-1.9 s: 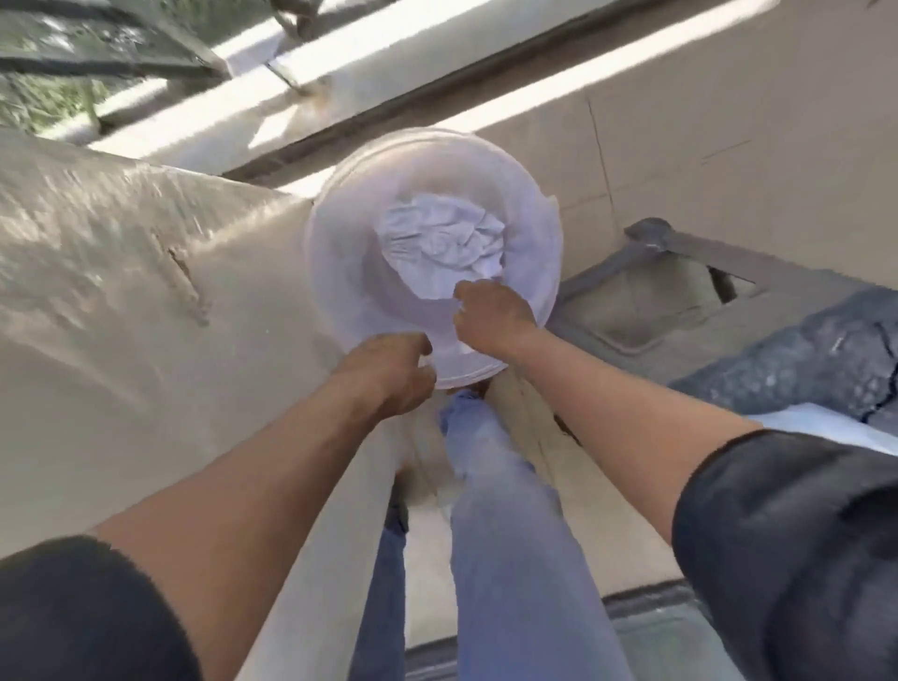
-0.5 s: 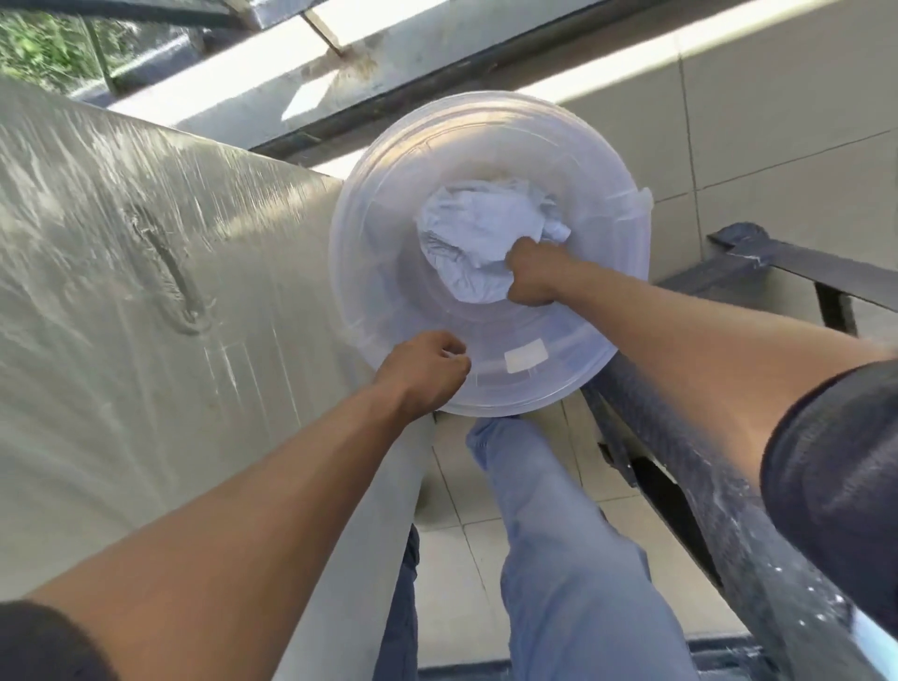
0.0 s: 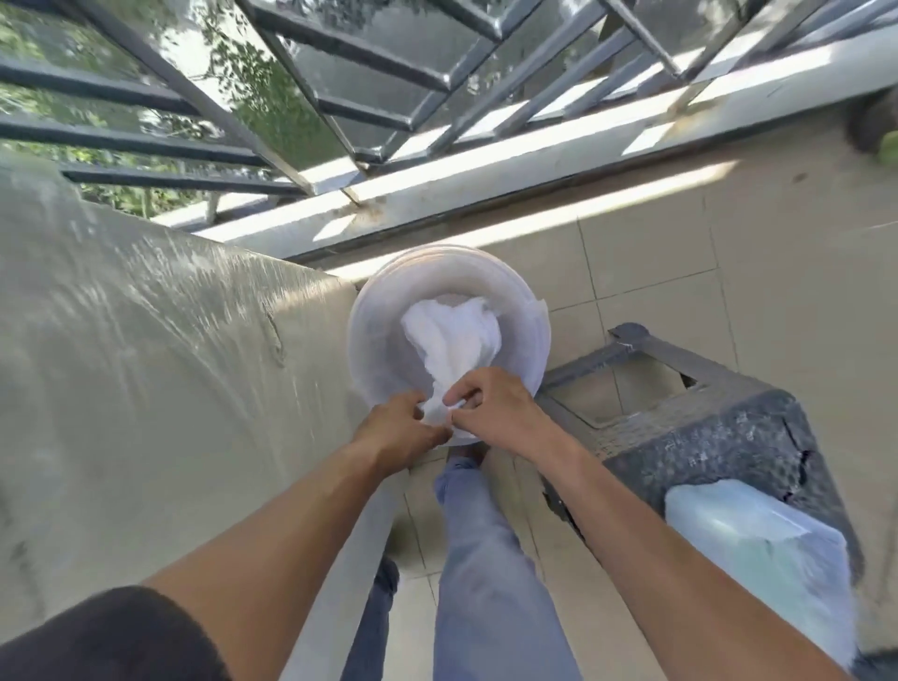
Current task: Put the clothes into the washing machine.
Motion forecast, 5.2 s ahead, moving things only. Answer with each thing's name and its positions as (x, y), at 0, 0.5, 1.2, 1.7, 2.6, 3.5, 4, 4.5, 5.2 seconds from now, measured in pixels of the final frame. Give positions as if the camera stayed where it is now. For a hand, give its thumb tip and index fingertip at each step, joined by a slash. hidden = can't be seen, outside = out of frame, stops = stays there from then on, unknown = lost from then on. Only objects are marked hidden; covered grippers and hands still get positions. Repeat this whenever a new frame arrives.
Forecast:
white garment: (449, 344) (433, 533) hidden hidden hidden hidden hidden hidden hidden
left hand: (452, 424)/(425, 391) (392, 444)/(397, 469) unknown
right hand: (452, 414)/(444, 404) (438, 503)/(452, 455) (373, 539)/(362, 517) outside unknown

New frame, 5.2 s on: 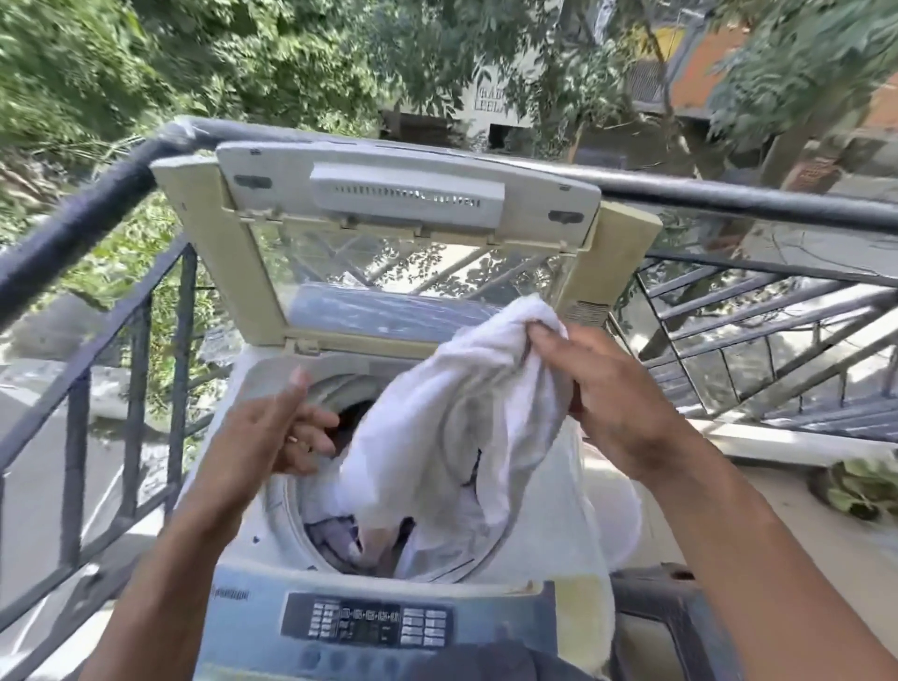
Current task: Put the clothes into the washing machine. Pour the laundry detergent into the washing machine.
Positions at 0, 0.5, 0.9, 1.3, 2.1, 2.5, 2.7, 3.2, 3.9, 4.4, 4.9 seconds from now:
white garment: (449, 428) (400, 377) (371, 465) (390, 515) (391, 534) (403, 529) stops
left hand: (309, 365)/(336, 406) (363, 434)/(374, 407) (346, 478)/(367, 444) (364, 531)/(366, 528) (380, 504)/(381, 515) (391, 500)/(390, 469) (390, 477)/(393, 482) (362, 362)/(390, 377) (366, 356)/(389, 378) (381, 359)/(389, 383) (377, 380)/(389, 396)
right hand: (525, 326)/(494, 342) (477, 231)/(419, 259) (427, 436)/(405, 416) (388, 536)/(381, 523) (370, 545)/(406, 566) (411, 495)/(421, 454) (420, 504)/(427, 473) (445, 373)/(436, 381) (457, 372)/(439, 380) (444, 368)/(438, 381) (440, 388)/(430, 402)

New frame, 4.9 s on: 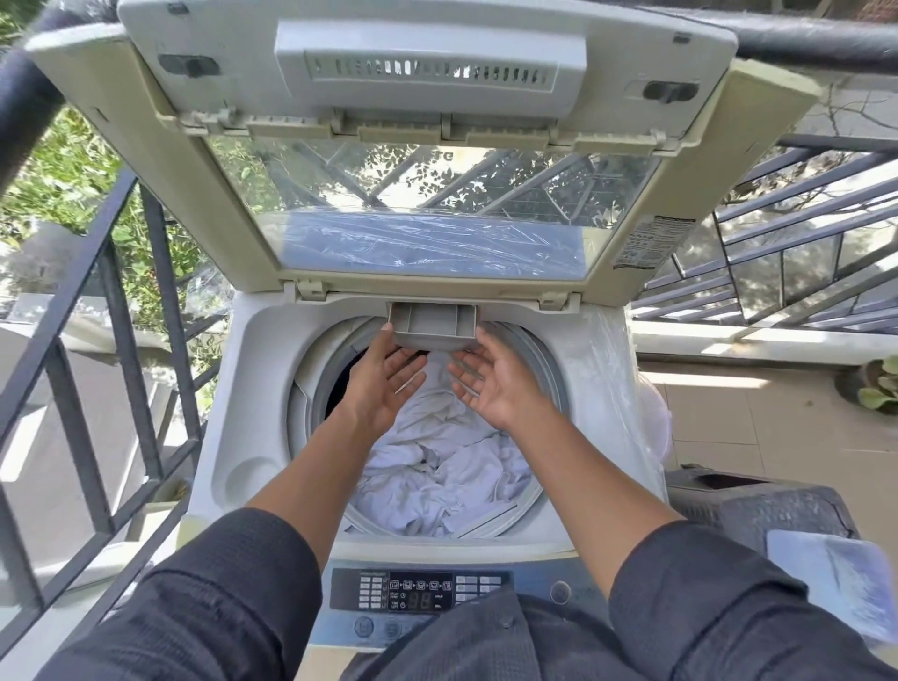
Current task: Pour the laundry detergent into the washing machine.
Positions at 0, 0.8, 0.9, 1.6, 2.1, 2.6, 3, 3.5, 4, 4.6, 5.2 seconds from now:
clear plastic detergent tub: (835, 580) (835, 580) (835, 580) (835, 580) (826, 564) (798, 558) (831, 545) (840, 446) (686, 384) (520, 394) (489, 396)
small green scoop: hidden hidden hidden hidden hidden outside outside outside outside (662, 478) (495, 402)
left hand: (398, 327)/(412, 342) (444, 392)/(453, 398) (460, 395)/(469, 401) (853, 481)/(841, 480) outside/(897, 577) (837, 546)/(817, 550) (886, 533)/(876, 541) outside/(877, 425) (803, 447)/(687, 381) (558, 466)/(488, 407) (486, 452)/(435, 402)
right hand: (471, 331)/(460, 346) (518, 371)/(500, 385) (531, 376)/(515, 389) (884, 521)/(875, 503) (873, 599)/outside (826, 583)/outside (882, 583)/outside outside (821, 456)/(820, 437) (528, 426)/(537, 372) (525, 435)/(512, 419)

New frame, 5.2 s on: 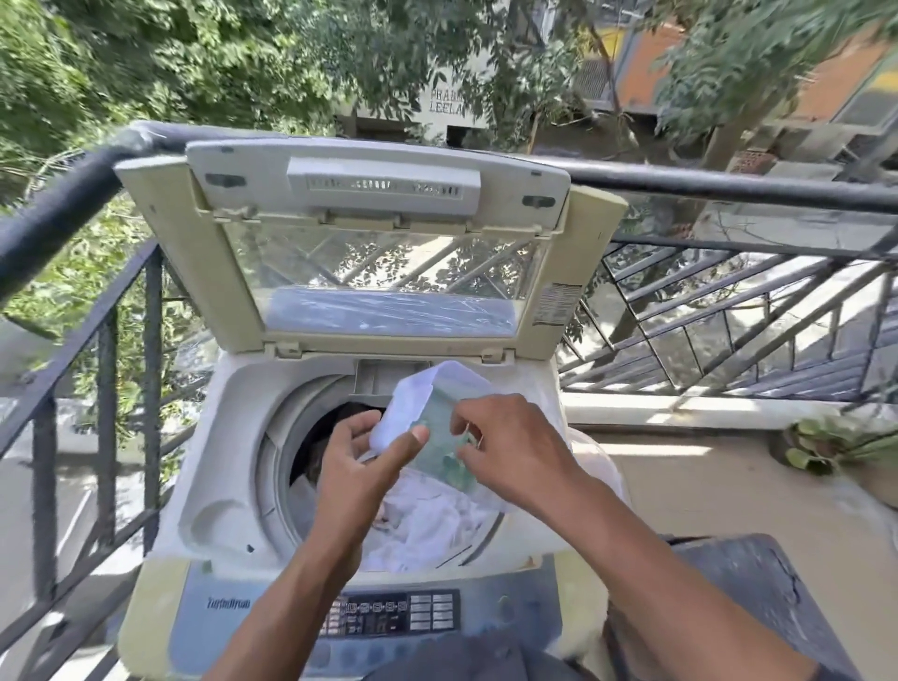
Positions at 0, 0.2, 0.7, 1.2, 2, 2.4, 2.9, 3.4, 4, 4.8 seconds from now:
clear plastic detergent tub: (438, 424) (434, 428) (429, 431) (418, 431) (405, 427) (406, 429) (386, 430) (380, 424) (348, 431) (339, 430)
small green scoop: (455, 461) (453, 459) (458, 430) (438, 407) (431, 432) (402, 463) (396, 439) (409, 444) (405, 389) (394, 385)
left hand: (425, 433)/(389, 415) (416, 433)/(381, 414) (409, 434)/(373, 416) (398, 438)/(368, 421) (382, 439)/(348, 421) (383, 441)/(349, 423) (372, 442)/(335, 431) (344, 437)/(324, 445) (331, 444)/(309, 458) (327, 443)/(301, 454)
right hand: (462, 441)/(452, 429) (476, 441)/(456, 433) (510, 435)/(499, 432) (500, 443)/(476, 429) (469, 474)/(467, 473) (431, 464)/(414, 458) (441, 440)/(435, 431) (447, 432)/(441, 424) (415, 375)/(410, 370) (392, 367)/(393, 377)

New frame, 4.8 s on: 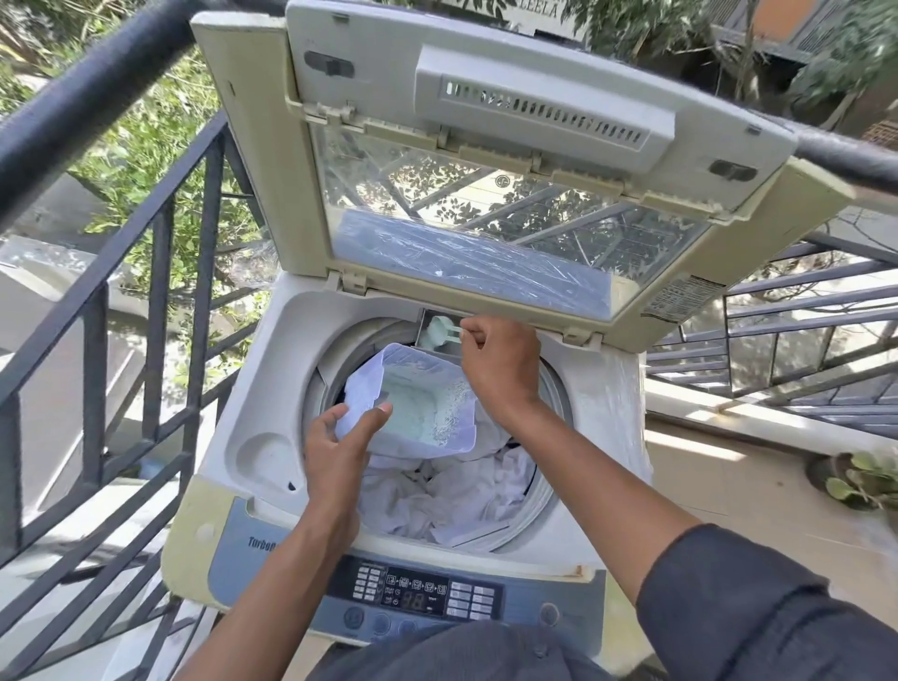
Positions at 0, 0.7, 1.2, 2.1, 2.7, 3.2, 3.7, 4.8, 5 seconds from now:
clear plastic detergent tub: (410, 403) (410, 405) (410, 411) (430, 412) (433, 420) (444, 425) (444, 425) (417, 408) (415, 408)
small green scoop: (443, 331) (444, 330) (453, 367) (431, 393) (427, 396) (467, 402) (424, 452) (483, 343) (467, 338)
left hand: (390, 409)/(353, 404) (389, 413)/(354, 408) (383, 417)/(350, 410) (400, 442)/(384, 397) (405, 449)/(393, 399) (421, 452)/(396, 396) (416, 442)/(386, 399) (389, 416)/(358, 404) (385, 418)/(356, 407)
right hand: (468, 332)/(467, 343) (479, 343)/(467, 352) (504, 372)/(499, 359) (484, 434)/(455, 421) (487, 431)/(451, 418) (512, 452)/(493, 443) (457, 450)/(451, 442) (521, 349)/(518, 341) (502, 337)/(495, 330)

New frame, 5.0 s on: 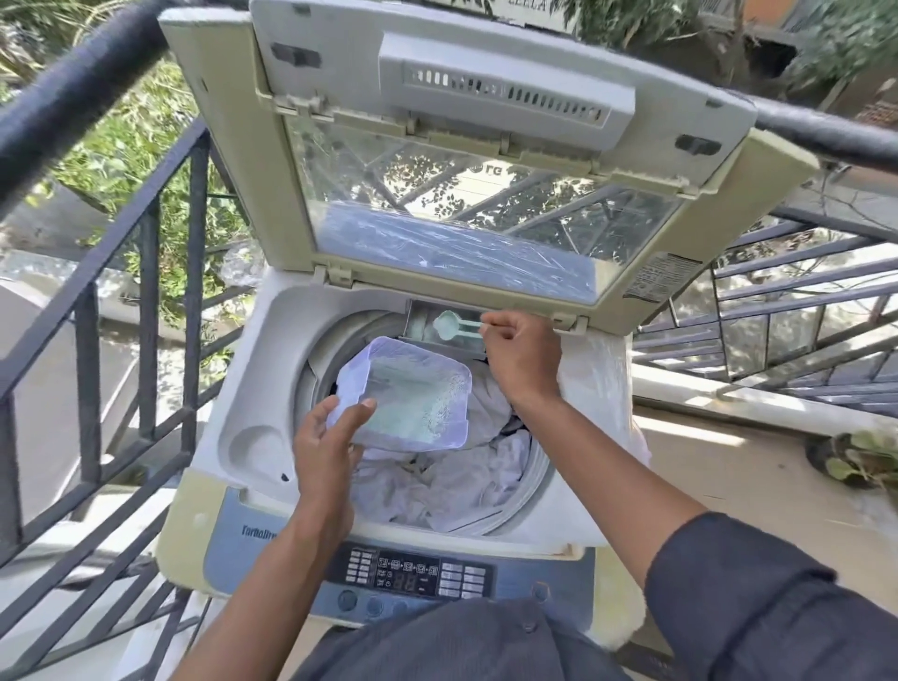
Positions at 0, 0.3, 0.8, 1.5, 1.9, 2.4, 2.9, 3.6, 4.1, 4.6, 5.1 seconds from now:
clear plastic detergent tub: (404, 396) (405, 399) (407, 396) (403, 398) (412, 405) (416, 412) (416, 401) (407, 392) (405, 392) stops
small green scoop: (455, 326) (455, 325) (455, 319) (446, 346) (439, 403) (422, 442) (443, 411) (493, 329) (494, 323) (475, 327) (435, 306)
left hand: (374, 404)/(348, 398) (373, 408)/(346, 398) (376, 406)/(349, 395) (375, 405)/(343, 391) (406, 407)/(364, 383) (400, 421)/(361, 391) (389, 404)/(354, 390) (377, 395)/(350, 403) (373, 397)/(348, 397) stops
right hand: (488, 323)/(481, 317) (482, 317)/(474, 309) (489, 329)/(473, 322) (492, 348)/(484, 338) (486, 436)/(467, 432) (451, 442)/(435, 439) (492, 418)/(487, 410) (529, 327)/(523, 322) (526, 321)/(516, 309) (502, 319)/(494, 310) (467, 311)/(453, 306)

